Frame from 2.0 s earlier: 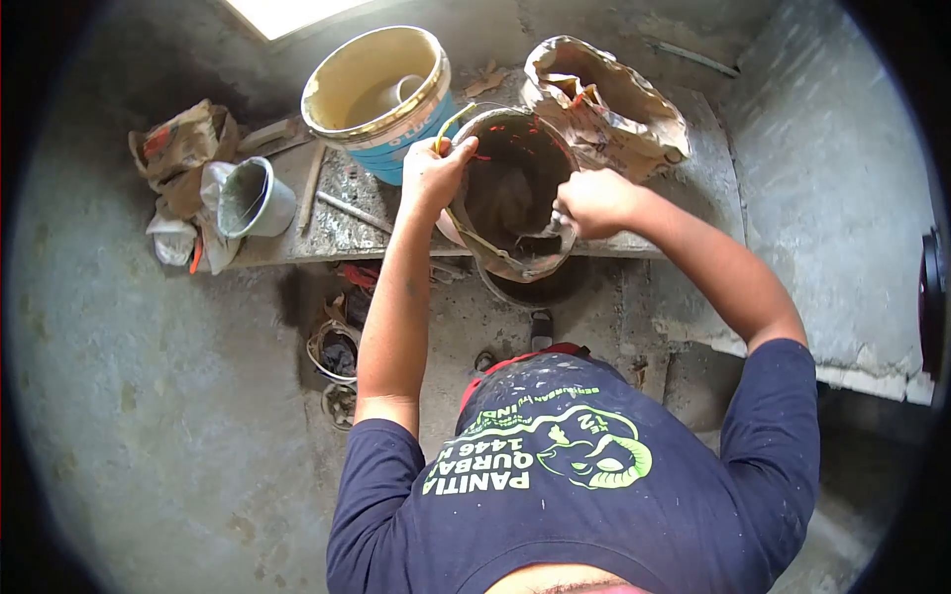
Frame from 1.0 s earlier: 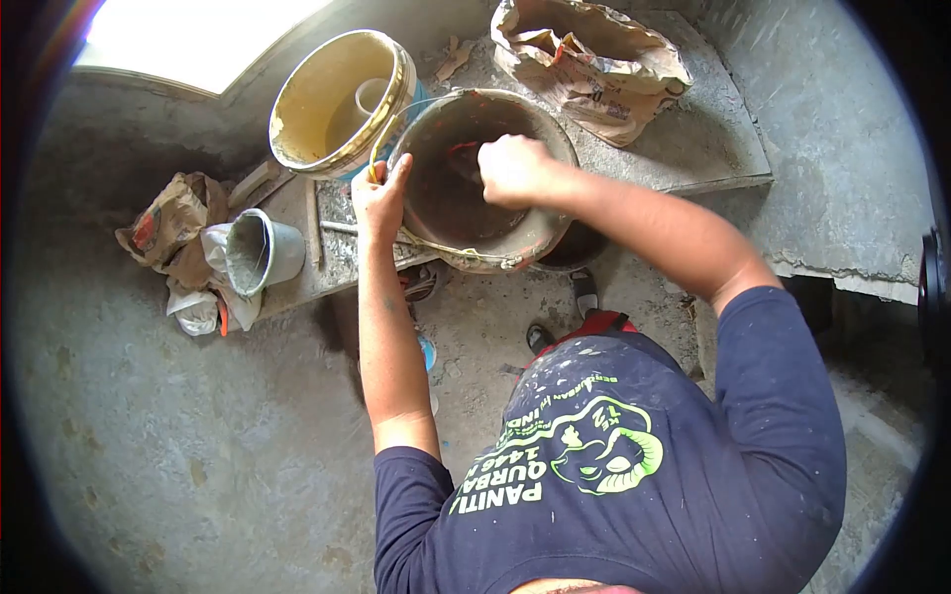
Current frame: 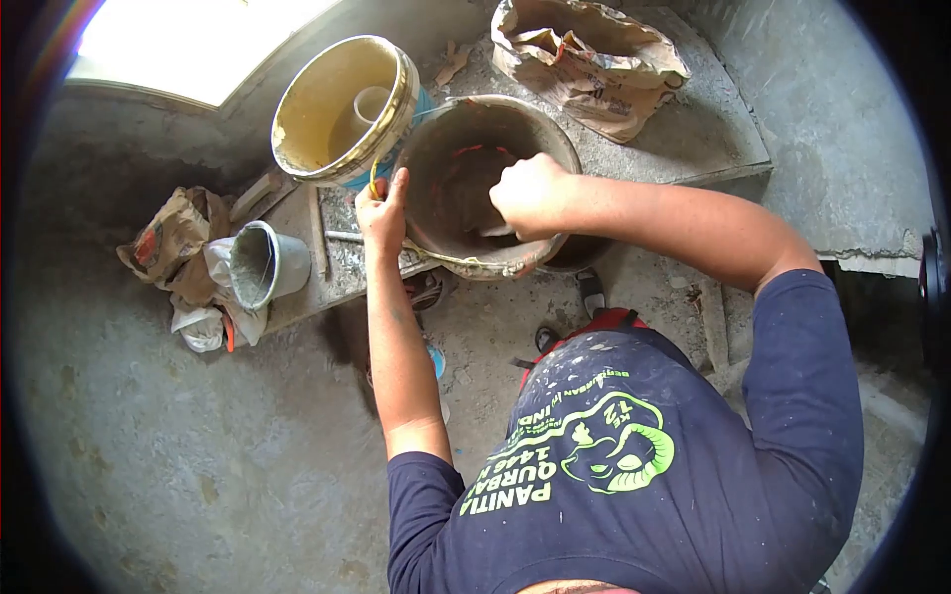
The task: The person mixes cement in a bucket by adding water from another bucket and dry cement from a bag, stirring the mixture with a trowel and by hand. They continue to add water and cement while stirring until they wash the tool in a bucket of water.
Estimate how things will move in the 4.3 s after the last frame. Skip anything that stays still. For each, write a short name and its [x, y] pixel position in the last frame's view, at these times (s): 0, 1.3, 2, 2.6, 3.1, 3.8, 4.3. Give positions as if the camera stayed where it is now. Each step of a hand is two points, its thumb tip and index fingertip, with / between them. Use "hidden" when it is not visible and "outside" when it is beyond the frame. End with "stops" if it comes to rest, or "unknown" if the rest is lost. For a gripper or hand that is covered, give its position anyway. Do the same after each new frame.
cement-coated orange mixing bucket: [484, 187] [497, 177] [502, 185] [507, 186] [497, 186] [512, 176] [516, 176]
trowel with wooden handle: [502, 230] [468, 214] [483, 159] [493, 157] [564, 146] [551, 206] [523, 160]
left hand: [403, 172]/[390, 203] [411, 153]/[407, 179] [393, 150]/[422, 165] [398, 153]/[425, 168] [383, 170]/[410, 183] [419, 129]/[442, 153] [429, 124]/[438, 150]
right hand: [531, 223]/[527, 210] [494, 213]/[507, 220] [513, 167]/[533, 177] [514, 155]/[534, 169] [603, 156]/[578, 157] [572, 206]/[571, 195] [538, 164]/[548, 171]

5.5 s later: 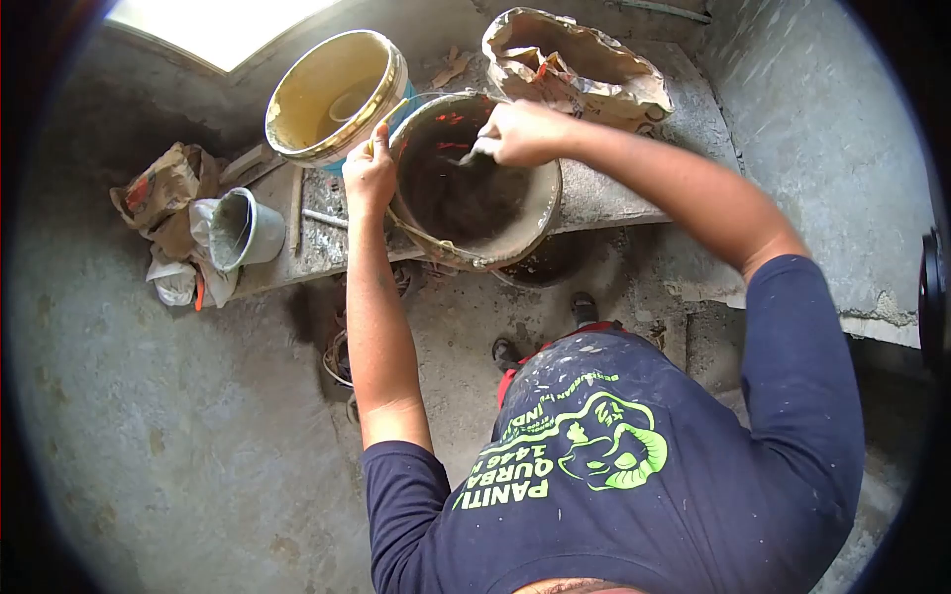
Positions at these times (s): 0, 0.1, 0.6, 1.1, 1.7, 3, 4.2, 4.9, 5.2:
cement-coated orange mixing bucket: [474, 181] [473, 182] [447, 181] [482, 175] [489, 175] [462, 161] [490, 173] [481, 174] [479, 173]
trowel with wooden handle: [474, 154] [500, 155] [511, 176] [519, 194] [521, 152] [457, 205] [504, 156] [531, 182] [501, 223]
left hand: [379, 126]/[390, 145] [383, 130]/[393, 151] [350, 183]/[366, 201] [396, 139]/[408, 158] [404, 128]/[419, 147] [369, 144]/[389, 169] [417, 121]/[424, 137] [393, 133]/[407, 148] [391, 138]/[408, 152]
right hand: [491, 150]/[498, 154] [527, 150]/[521, 146] [546, 190]/[534, 175] [545, 203]/[545, 193] [553, 164]/[547, 154] [466, 204]/[481, 207] [520, 155]/[523, 164] [538, 182]/[534, 172] [514, 224]/[520, 215]

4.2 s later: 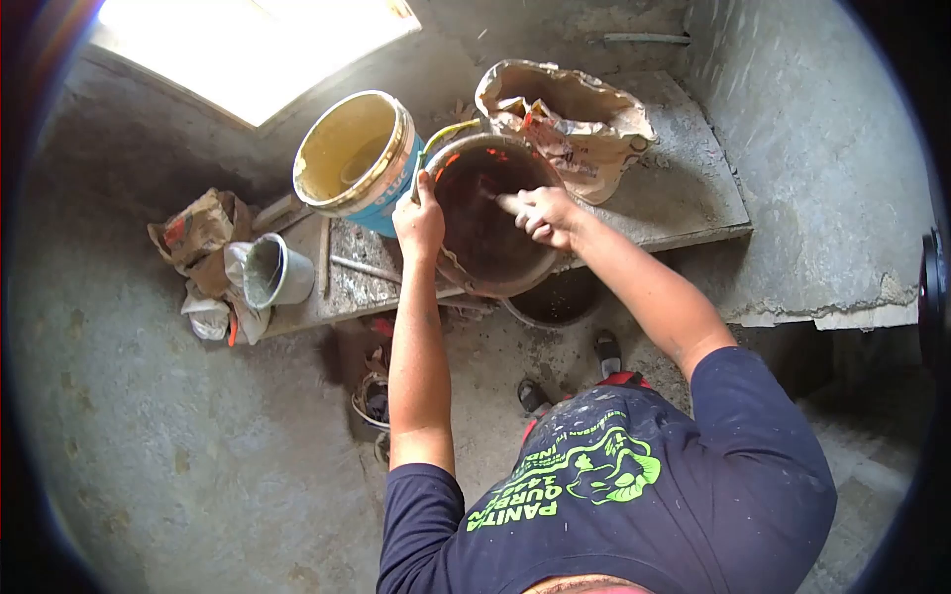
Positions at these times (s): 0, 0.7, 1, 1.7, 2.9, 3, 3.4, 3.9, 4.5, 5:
trowel with wooden handle: [502, 200] [528, 222] [505, 262] [522, 254] [531, 245] [522, 245] [491, 202] [503, 235] [511, 199] [478, 204]
brown paper cement bag: [566, 125] [566, 125] [566, 125] [565, 125] [658, 90] stops
left hand: [422, 175]/[431, 188] [403, 186]/[417, 198] [401, 190]/[419, 202] [387, 206]/[407, 221] [395, 199]/[408, 223] [396, 196]/[409, 220] stops
right hand: [517, 198]/[519, 206] [532, 221]/[530, 213] [515, 261]/[521, 254] [584, 107]/[585, 66] [557, 245]/[557, 224] [533, 261]/[530, 233] [505, 201]/[506, 199] [499, 239]/[522, 234] [529, 204]/[525, 194] [483, 209]/[496, 216]

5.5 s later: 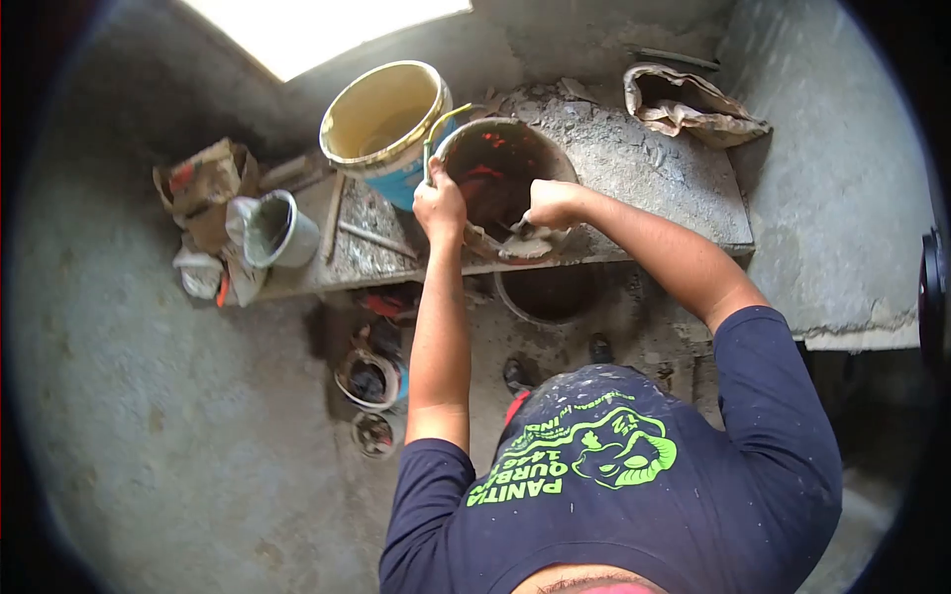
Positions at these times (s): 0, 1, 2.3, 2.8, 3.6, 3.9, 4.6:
cement-coated orange mixing bucket: [502, 190] [516, 186] stops
trowel with wooden handle: [520, 227] [553, 165] [556, 155] [535, 239] [560, 174] [560, 170] [553, 224]
left hand: [433, 158]/[440, 179] [458, 131]/[454, 155] [551, 114]/[511, 119] [556, 114]/[514, 116] [540, 108]/[499, 117] [544, 107]/[503, 115] [551, 114]/[510, 119]
right hand: [535, 221]/[547, 221] [588, 174]/[588, 166] [584, 146]/[585, 141] [578, 221]/[574, 219] [587, 163]/[585, 164] [600, 169]/[593, 164] [576, 212]/[577, 218]

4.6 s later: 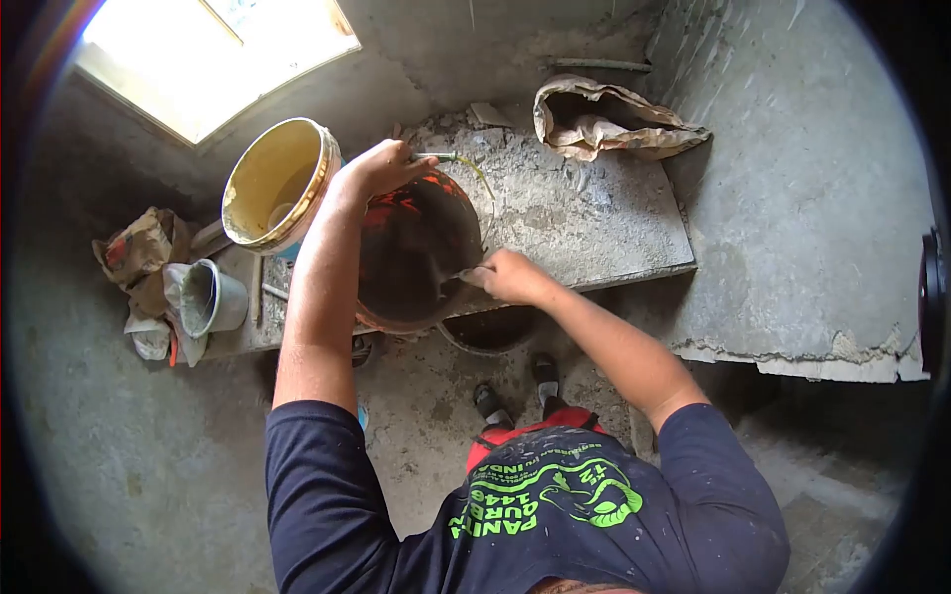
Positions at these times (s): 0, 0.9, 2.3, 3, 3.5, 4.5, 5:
trowel with wooden handle: [459, 278] [474, 228] [474, 228] [459, 216] [452, 265] [450, 197] [480, 246]
brown paper cement bag: [612, 120] [604, 114] [608, 134] [610, 143] stops
right hand: [475, 270]/[478, 274] [638, 120]/[622, 84] [620, 162]/[617, 143] [484, 212]/[467, 188] [467, 283]/[473, 276] [483, 201]/[477, 189] [501, 266]/[501, 252]

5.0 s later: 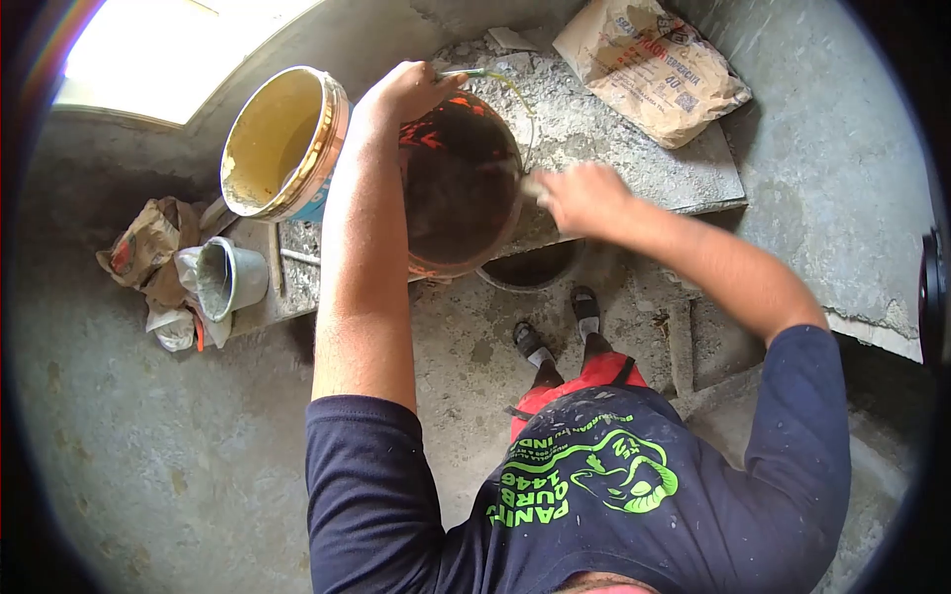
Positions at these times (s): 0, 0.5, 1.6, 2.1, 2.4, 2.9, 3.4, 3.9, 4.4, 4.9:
trowel with wooden handle: [520, 181] [544, 201] [533, 190] [526, 219] [499, 215] [548, 175] [536, 201] [518, 216] [541, 183] [510, 207]
left hand: [467, 82]/[424, 90] [467, 82]/[424, 89] [486, 90]/[438, 96] [475, 90]/[429, 100] [482, 93]/[433, 102] [480, 90]/[435, 103] [482, 93]/[440, 99] [476, 90]/[441, 100] [475, 85]/[430, 100] [477, 80]/[430, 97]
right hand: [550, 203]/[549, 188] [589, 225]/[577, 197] [540, 191]/[568, 205] [556, 247]/[547, 224] [506, 217]/[516, 232] [582, 215]/[570, 184] [563, 222]/[559, 197] [560, 244]/[554, 215] [561, 227]/[571, 226] [518, 246]/[511, 248]

